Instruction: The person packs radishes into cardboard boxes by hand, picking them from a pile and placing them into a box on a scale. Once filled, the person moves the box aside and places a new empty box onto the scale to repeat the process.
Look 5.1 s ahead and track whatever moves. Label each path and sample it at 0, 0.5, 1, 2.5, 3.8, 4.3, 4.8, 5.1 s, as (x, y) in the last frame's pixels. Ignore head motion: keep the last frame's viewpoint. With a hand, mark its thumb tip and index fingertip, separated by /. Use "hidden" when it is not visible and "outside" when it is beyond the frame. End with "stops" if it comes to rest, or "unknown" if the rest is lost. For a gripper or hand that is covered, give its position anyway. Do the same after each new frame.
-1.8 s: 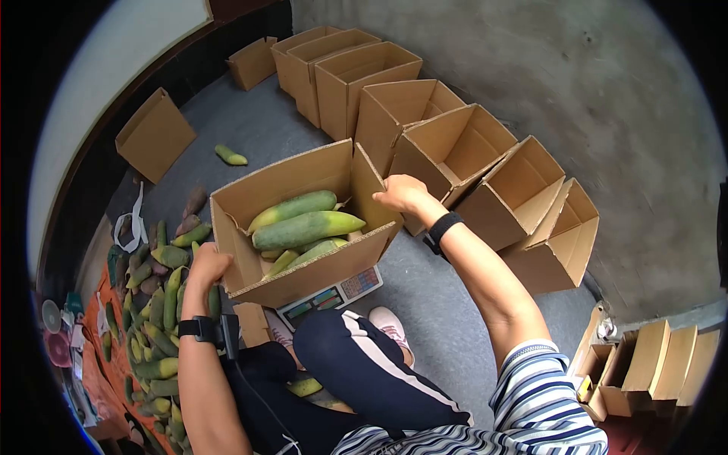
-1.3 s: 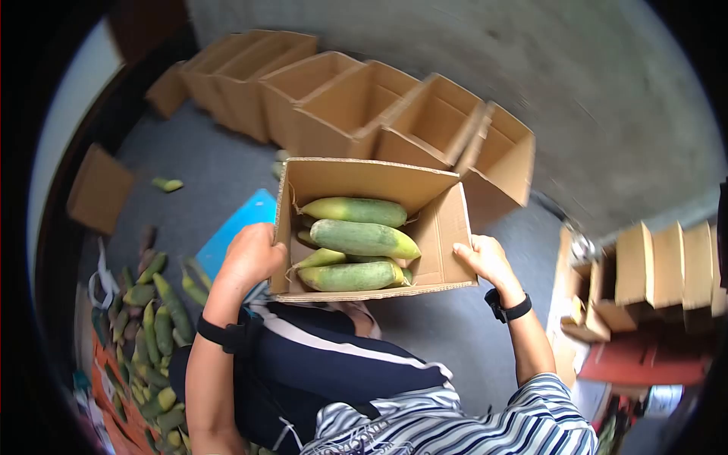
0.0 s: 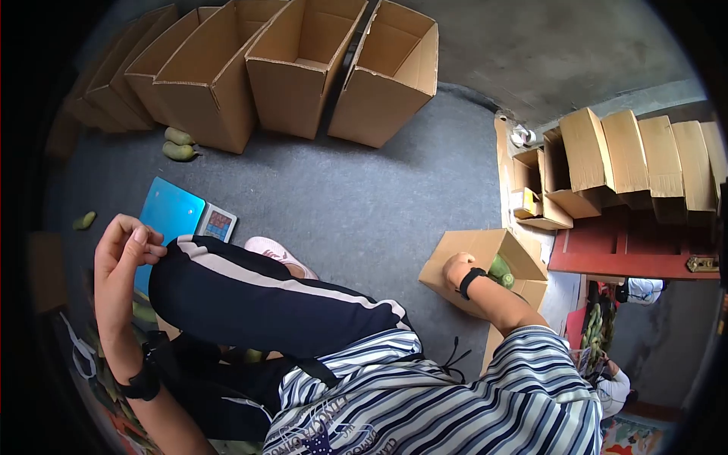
cardboard box filled with radishes: (486, 273) (500, 285) (496, 295) (496, 295) hidden hidden hidden hidden
open cardboard box: (386, 76) (386, 76) (386, 76) (306, 153) (102, 256) (102, 248) (109, 248) (107, 241)
left hand: (140, 225)/(146, 238) (141, 219)/(148, 231) (147, 207)/(152, 217) unknown
right hand: (455, 286)/(458, 272) (480, 299)/(482, 283) (469, 249)/(473, 238) (338, 197)/(337, 186) (109, 250)/(97, 248) (108, 262)/(96, 257) (112, 255)/(100, 249) (114, 254)/(106, 245)

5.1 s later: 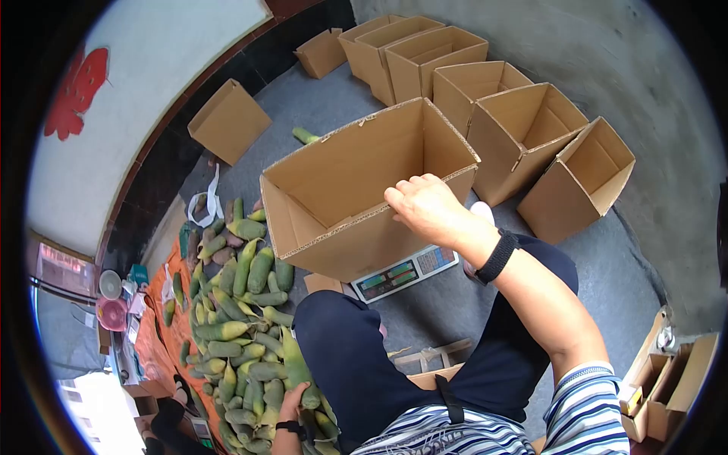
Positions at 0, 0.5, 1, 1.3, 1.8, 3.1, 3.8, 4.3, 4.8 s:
long green radish: (297, 364) (247, 323) (314, 215) (326, 216) hidden hidden hidden hidden hidden
long green radish: hidden hidden hidden hidden hidden (321, 440) (185, 289) (398, 176) hidden
left hand: (307, 384)/(306, 387) (252, 364)/(252, 354) (295, 237)/(279, 204) (335, 219)/(328, 194) (351, 161)/(350, 140) (321, 430)/(300, 427) (169, 312)/(141, 298) (292, 227)/(289, 214) (317, 430)/(303, 428)

